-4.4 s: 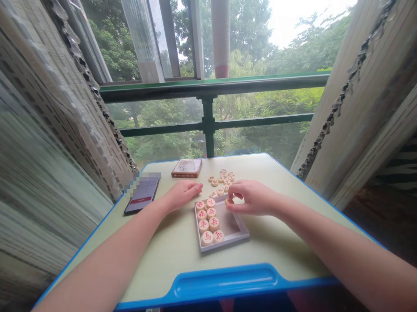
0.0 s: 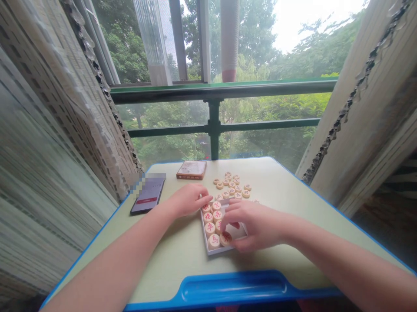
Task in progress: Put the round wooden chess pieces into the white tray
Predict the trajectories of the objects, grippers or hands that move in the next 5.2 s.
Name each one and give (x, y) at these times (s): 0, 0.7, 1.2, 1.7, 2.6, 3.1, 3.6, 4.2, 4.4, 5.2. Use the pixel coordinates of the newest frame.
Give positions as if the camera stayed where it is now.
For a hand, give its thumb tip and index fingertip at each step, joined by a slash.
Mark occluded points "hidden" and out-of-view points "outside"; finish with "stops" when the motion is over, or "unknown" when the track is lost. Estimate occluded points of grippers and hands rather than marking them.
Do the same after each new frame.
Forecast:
round wooden chess piece with red character: (225, 238) (234, 232) (233, 236) (233, 233) (224, 230) (222, 228) (221, 228) (221, 227) (233, 231) (233, 230)
right hand: (235, 241)/(226, 238) (237, 231)/(237, 225) (236, 236)/(229, 244) (236, 233)/(227, 235) (231, 231)/(226, 229) (227, 231)/(225, 228) (226, 230)/(223, 227) (230, 226)/(224, 223) (236, 228)/(234, 222) (238, 235)/(235, 231)

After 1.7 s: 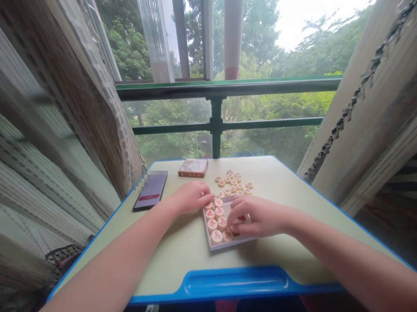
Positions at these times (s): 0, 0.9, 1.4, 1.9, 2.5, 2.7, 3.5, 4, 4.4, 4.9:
round wooden chess piece with red character: (235, 230) (226, 227) (224, 225) (223, 225) (223, 224) (235, 228) (235, 227) (231, 225) (227, 232) (226, 234)
right hand: (238, 230)/(229, 231) (233, 227)/(228, 226) (229, 228)/(227, 225) (228, 226)/(225, 224) (232, 223)/(227, 220) (238, 225)/(235, 219) (240, 231)/(237, 228) (235, 231)/(231, 226) (232, 237)/(222, 232) (232, 241)/(222, 233)

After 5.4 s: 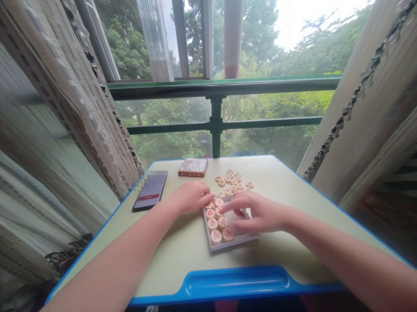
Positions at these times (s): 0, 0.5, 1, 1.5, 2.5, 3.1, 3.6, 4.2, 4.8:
left hand: (214, 196)/(209, 199) (215, 190)/(210, 196) (214, 183)/(218, 193) (212, 176)/(218, 190) (213, 167)/(211, 183) (214, 167)/(209, 182) (218, 170)/(211, 182) (222, 174)/(214, 186) (220, 175)/(219, 176)
right hand: (230, 223)/(220, 214) (238, 183)/(234, 179) (254, 179)/(246, 178) (248, 177)/(244, 180) (242, 169)/(244, 174) (239, 171)/(231, 170) (240, 175)/(234, 175) (239, 180)/(234, 181) (241, 176)/(236, 179)

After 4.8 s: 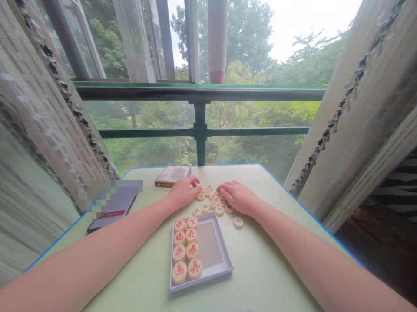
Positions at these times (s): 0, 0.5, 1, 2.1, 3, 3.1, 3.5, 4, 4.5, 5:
round wooden chess piece with black character: hidden hidden (232, 191) (230, 198) (207, 223) stops
right hand: (221, 189)/(217, 192) (222, 192)/(216, 192) (238, 188)/(231, 188) (232, 195)/(234, 194) (210, 216)/(209, 218) (212, 215)/(211, 218) (214, 224)/(211, 223) (211, 224)/(210, 223) (216, 220)/(213, 220) (217, 213)/(216, 217)

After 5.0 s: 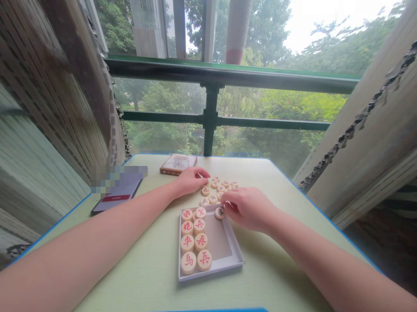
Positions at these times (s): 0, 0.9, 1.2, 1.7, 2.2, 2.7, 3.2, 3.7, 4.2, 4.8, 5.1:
round wooden chess piece with black character: hidden hidden (220, 190) (219, 219) (221, 225) (222, 224) stops
left hand: (207, 181)/(209, 179) (221, 187)/(222, 182) (219, 190)/(223, 182) (209, 183)/(219, 178) (209, 182)/(219, 178) (210, 182)/(219, 179) (209, 182)/(219, 179) (210, 183)/(218, 181) (213, 185)/(221, 182) (218, 189)/(224, 187) (218, 188)/(223, 186)
right hand: (229, 204)/(226, 208) (225, 194)/(221, 188) (225, 195)/(218, 190) (225, 220)/(222, 220) (227, 229)/(225, 228) (231, 230)/(229, 227) (227, 210)/(222, 206) (226, 208)/(227, 209) (228, 201)/(228, 204) stops

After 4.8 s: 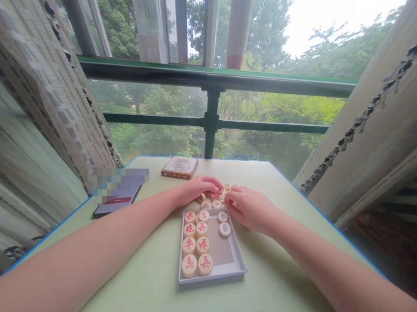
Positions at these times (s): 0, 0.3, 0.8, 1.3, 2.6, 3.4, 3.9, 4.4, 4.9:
right hand: (229, 204)/(229, 207) (229, 204)/(226, 206) (228, 205)/(224, 205) (227, 204)/(222, 204) (228, 207)/(222, 202) (229, 209)/(222, 202) (229, 209)/(222, 202) (228, 208)/(221, 201) (228, 206)/(224, 204)

